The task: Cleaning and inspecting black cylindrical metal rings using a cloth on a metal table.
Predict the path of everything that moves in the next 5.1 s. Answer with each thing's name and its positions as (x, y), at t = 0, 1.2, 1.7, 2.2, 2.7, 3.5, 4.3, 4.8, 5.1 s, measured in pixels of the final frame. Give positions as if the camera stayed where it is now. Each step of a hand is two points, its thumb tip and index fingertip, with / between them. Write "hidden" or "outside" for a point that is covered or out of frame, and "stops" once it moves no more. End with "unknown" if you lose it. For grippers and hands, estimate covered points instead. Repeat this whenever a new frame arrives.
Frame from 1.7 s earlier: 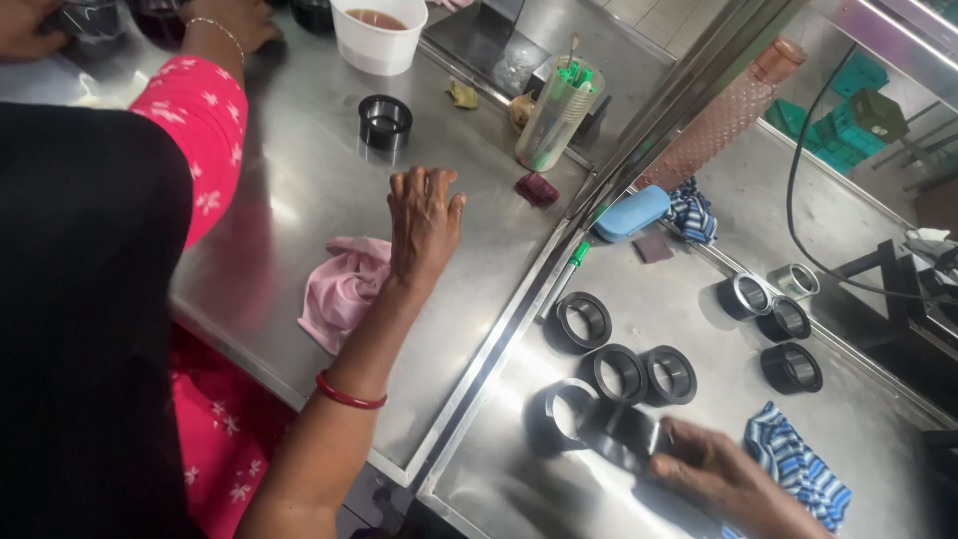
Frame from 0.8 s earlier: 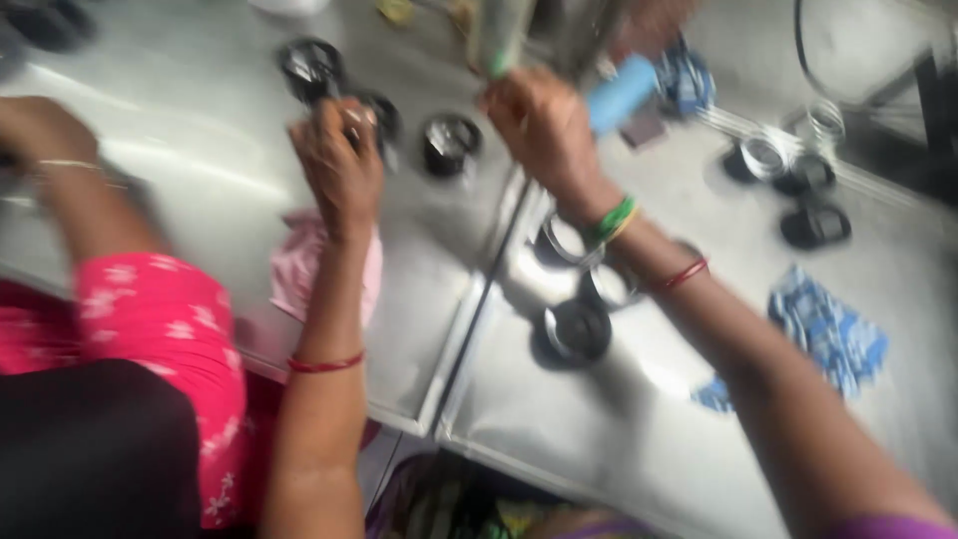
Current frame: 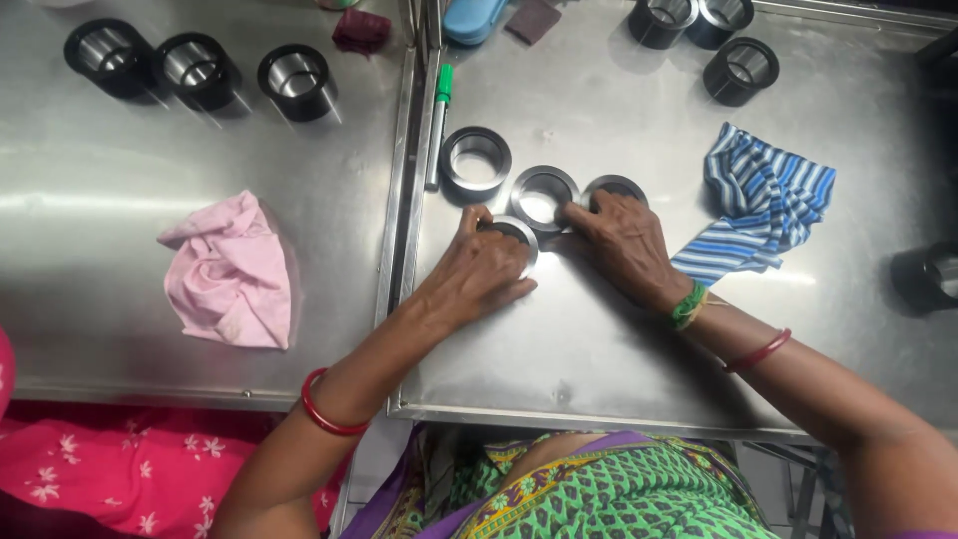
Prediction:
black metal ring: (506, 244) (136, 172) (137, 110) stops
black metal ring: (542, 201) hidden hidden (215, 110) (181, 113) (209, 84) stops
black metal ring: (614, 202) (300, 275) (318, 145) (284, 95) stops
black metal ring: (474, 163) (474, 163) (474, 163) (480, 166) (326, 243) (209, 160) (197, 151) stops
black metal ring: (662, 16) (662, 16) (662, 16) (662, 16) (662, 16) (662, 16) outside (611, 71) (563, 152)
black metal ring: (721, 15) (721, 15) (721, 15) (721, 15) (721, 15) (721, 15) outside (673, 56) (622, 126)
black metal ring: (741, 70) (741, 70) (741, 70) (741, 70) (741, 70) (741, 70) (739, 50) (719, 99) (676, 161)
left hand: (530, 281)/(512, 270) (160, 170)/(121, 156) (313, 157)/(246, 117) (301, 136)/(266, 106) (243, 105)/(212, 96) (274, 125)/(264, 101) (372, 153)/(357, 144) (390, 161)/(382, 160) (411, 177)/(398, 169)
right hand: (553, 242)/(567, 219) (331, 307)/(314, 276) (317, 137)/(318, 121) (467, 213)/(488, 192) (340, 286)/(325, 249) (642, 116)/(634, 110) (620, 44)/outside (590, 124)/(626, 74) (563, 220)/(579, 157)

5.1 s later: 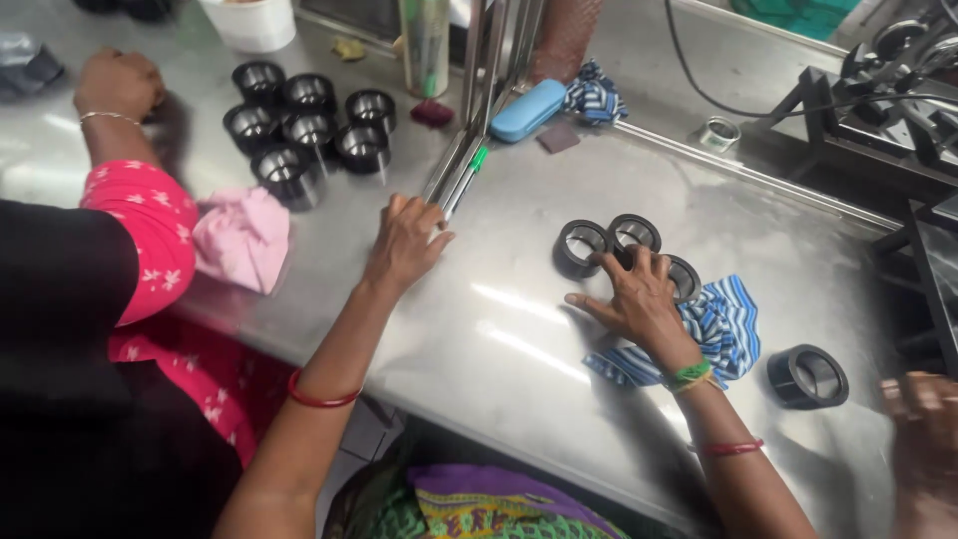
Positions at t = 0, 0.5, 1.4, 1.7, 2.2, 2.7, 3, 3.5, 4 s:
blue striped cloth: (707, 332) (707, 332) (707, 332) (707, 332) (707, 332) (707, 332) (707, 332) (681, 352) (645, 245)
black metal ring: (581, 249) (555, 265) (555, 265) (555, 265) (543, 261) (540, 263) (541, 262) (550, 257) (561, 250)
black metal ring: (633, 240) (607, 256) (607, 256) (607, 256) (599, 252) (590, 254) (586, 254) (603, 245) (603, 245)
black metal ring: (674, 279) (643, 287) (643, 287) (643, 287) (643, 287) (643, 287) (643, 287) (643, 287) hidden
black metal ring: (807, 376) (780, 369) (733, 358) (573, 342) (589, 320) stops
black metal ring: hidden hidden (783, 340) (783, 340) (762, 327) (752, 270) (635, 244) stops
left hand: (450, 236)/(441, 227) (490, 247)/(490, 234) (662, 415)/(658, 401) (594, 311)/(591, 300) (621, 324)/(621, 277) (618, 325)/(608, 306) (615, 324)/(608, 301) (613, 276)/(601, 252) (536, 236)/(530, 217)
right hand: (568, 304)/(593, 257) (703, 292)/(709, 291) (731, 361)/(727, 358) (806, 371)/(804, 352) (727, 350)/(754, 322) (708, 257)/(731, 256) (614, 257)/(609, 242) (681, 388)/(688, 357) (610, 270)/(600, 242)

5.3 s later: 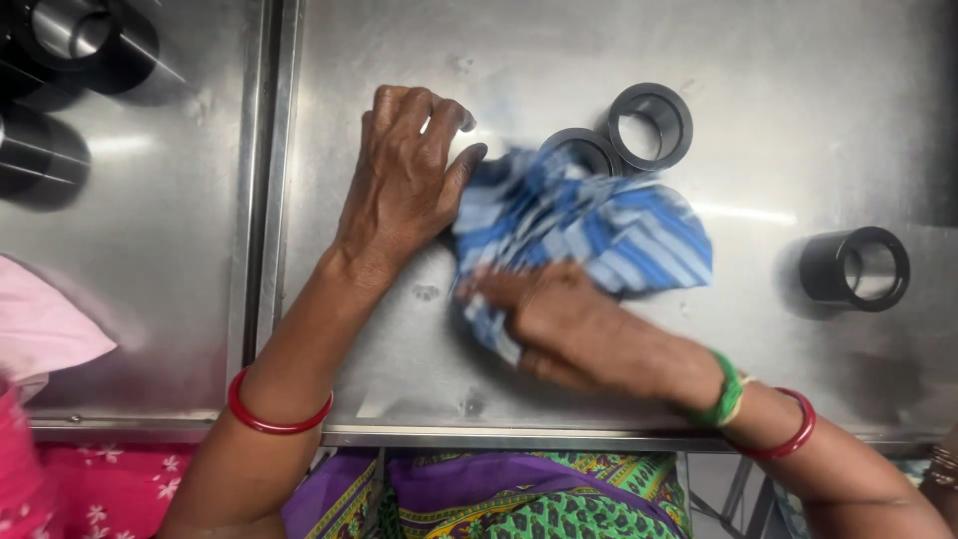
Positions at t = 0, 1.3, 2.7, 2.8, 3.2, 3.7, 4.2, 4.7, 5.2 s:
blue striped cloth: (576, 232) (807, 150) stops
black metal ring: (578, 157) (537, 170) (536, 194) (536, 194) (524, 169) outside stops
black metal ring: hidden (623, 210) (624, 220) (624, 220) (624, 220) (624, 220) (624, 220) (624, 220) (628, 236)
left hand: (476, 151)/(457, 126) (526, 193)/(513, 170) (537, 177)/(505, 168) (535, 168)/(505, 168) (500, 127)/(492, 145) (484, 91)/(474, 103) (509, 157)/(501, 154) (529, 205)/(503, 191) (547, 188)/(526, 179)
right hand: (531, 334)/(532, 330) (605, 171)/(624, 156) (556, 217)/(566, 203) (545, 234)/(558, 212) (520, 231)/(527, 207) outside (730, 152)/(727, 143) (694, 171)/(702, 166) (697, 232)/(700, 209)

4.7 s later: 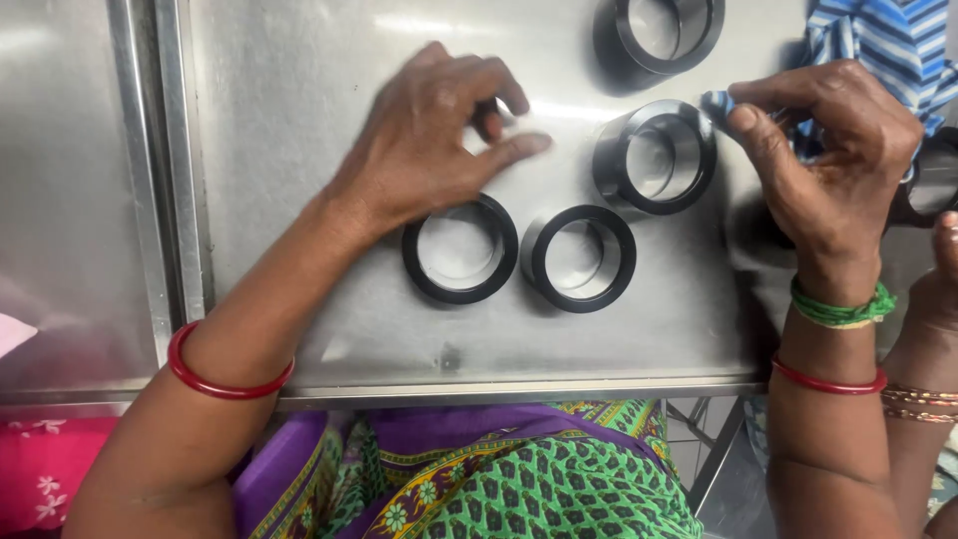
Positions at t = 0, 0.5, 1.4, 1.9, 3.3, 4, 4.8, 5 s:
black metal ring: (460, 247) (460, 247) (450, 191) outside hidden hidden hidden hidden
black metal ring: (662, 27) (662, 27) (662, 27) (662, 27) (662, 27) (568, 98) (561, 107) (554, 96)
left hand: (537, 137)/(508, 119) (561, 116)/(534, 107) outside outside/(456, 9) (508, 39)/(485, 37) (547, 80)/(526, 58) (564, 69)/(530, 31) (555, 67)/(527, 24)
right hand: (731, 102)/(742, 95) (724, 175)/(730, 150) (486, 244)/(501, 185) outside outside (754, 1)/outside (586, 205)/(577, 52) (572, 132)/(578, 33)

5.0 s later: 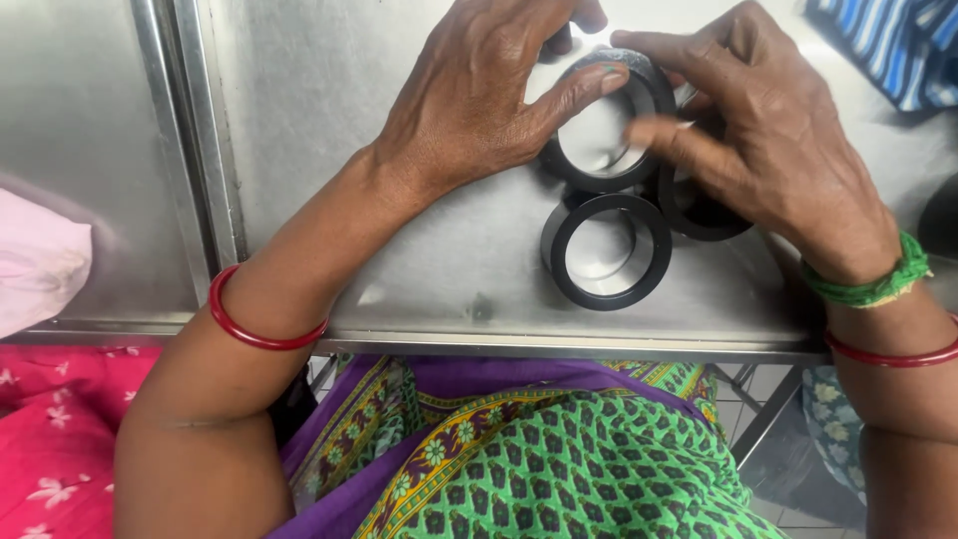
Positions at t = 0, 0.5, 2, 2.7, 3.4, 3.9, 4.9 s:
blue striped cloth: (895, 42) (895, 42) (849, 52) (872, 236) (861, 271) (792, 263) (727, 283)
black metal ring: (606, 250) (606, 250) (606, 250) (606, 250) (606, 250) (586, 214) (628, 268)
black metal ring: (606, 120) (633, 121) (714, 118) (631, 125) stops
left hand: (607, 85)/(577, 35) outside/(521, 26) (734, 86)/(702, 8) outside/(927, 101) (926, 45)/(820, 24) (639, 268)/(611, 238) (596, 199)/(633, 215)
right hand: (621, 153)/(633, 44) (553, 242)/(532, 108) (892, 140)/(877, 135) (870, 297)/(888, 259) (787, 324)/(783, 284) (802, 254)/(826, 241) (762, 221)/(728, 211)

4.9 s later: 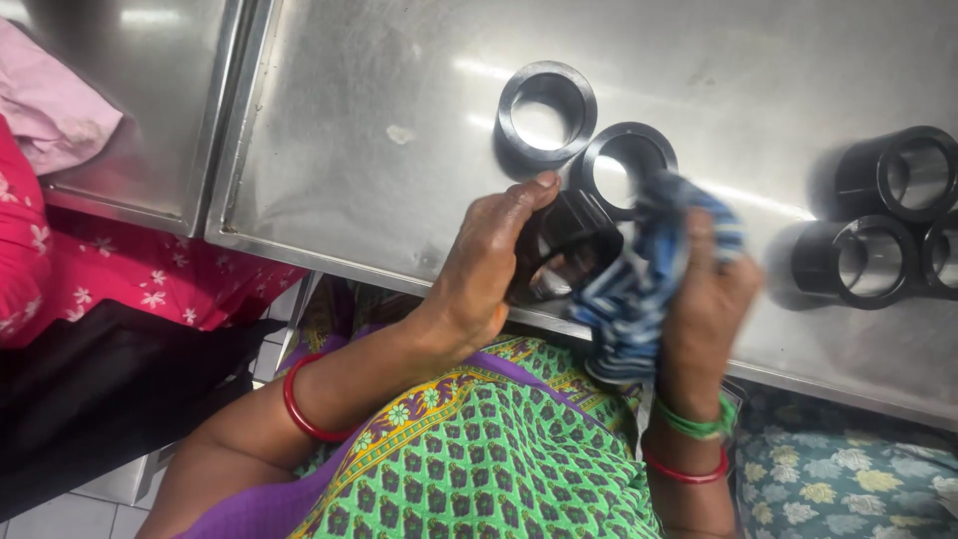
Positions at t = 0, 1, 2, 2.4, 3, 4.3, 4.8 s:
blue striped cloth: (659, 277) (585, 311) (762, 290) (727, 253) (675, 258) (668, 260) (704, 219)
black metal ring: (566, 247) (558, 236) outside stops
black metal ring: (546, 114) (546, 114) (541, 103) (548, 178) (548, 289) (583, 222) (405, 57)
left hand: (539, 177)/(575, 200) (495, 153)/(562, 168) (557, 199)/(571, 133) (560, 194)/(544, 194) (534, 221)/(521, 193) (547, 143)/(609, 178) (448, 97)/(421, 21)
right hand: (690, 220)/(667, 213) (615, 244)/(618, 183) (800, 266)/(863, 266) (661, 260)/(708, 233) (654, 251)/(607, 267) (652, 241)/(652, 220) (698, 196)/(704, 175)

